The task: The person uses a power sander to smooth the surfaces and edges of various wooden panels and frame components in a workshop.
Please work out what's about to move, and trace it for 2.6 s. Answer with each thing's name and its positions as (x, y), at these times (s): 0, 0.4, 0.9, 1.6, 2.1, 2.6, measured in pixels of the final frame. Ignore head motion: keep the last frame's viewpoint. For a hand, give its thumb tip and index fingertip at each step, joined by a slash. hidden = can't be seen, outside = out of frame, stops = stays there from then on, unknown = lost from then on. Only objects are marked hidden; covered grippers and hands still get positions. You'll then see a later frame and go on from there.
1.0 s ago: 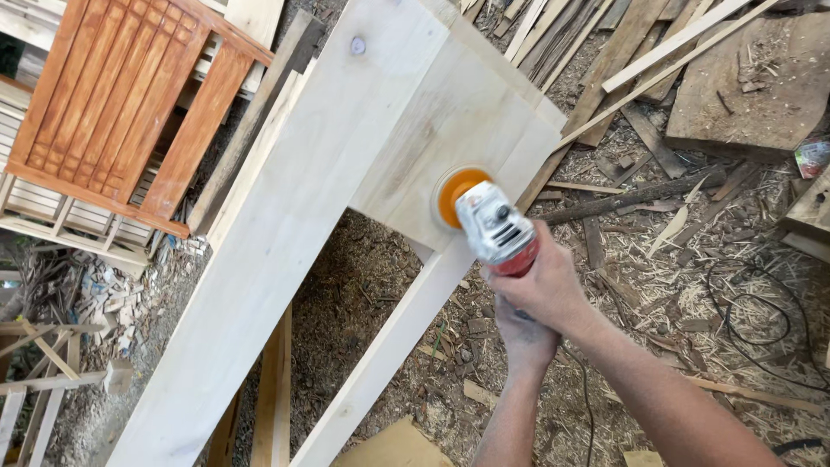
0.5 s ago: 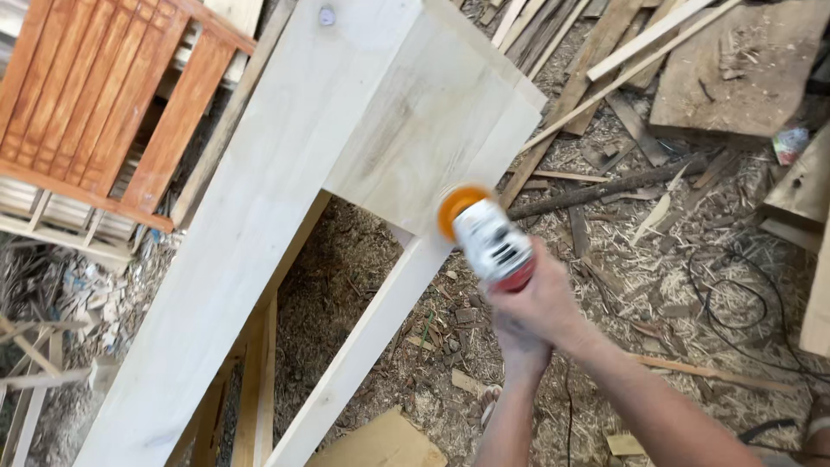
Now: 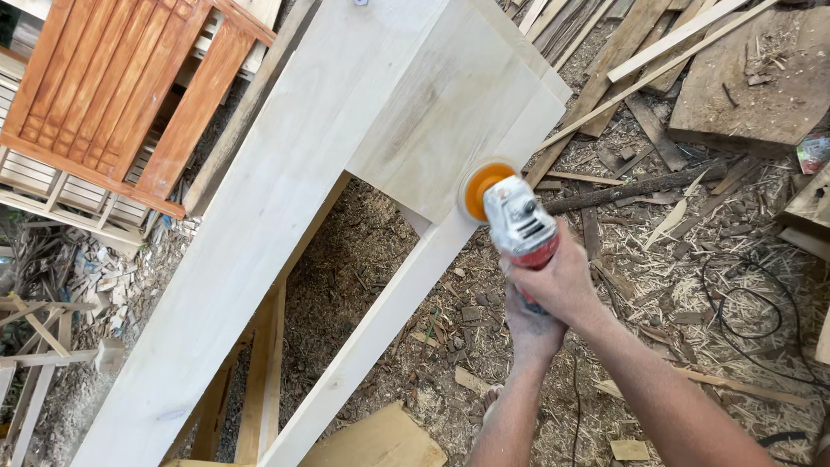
red and silver power sander with orange disc: (517, 218) (462, 303) (547, 324) (621, 191) (576, 137) (545, 180)
left hand: (575, 291)/(533, 259) (528, 340)/(507, 322) (615, 448)/(567, 385) (663, 286)/(607, 254) (628, 225)/(569, 203) (598, 250)/(547, 219)
right hand: (506, 264)/(532, 230) (464, 349)/(485, 300) (531, 370)/(560, 340) (599, 238)/(627, 200) (560, 178)/(585, 145) (532, 219)/(558, 185)

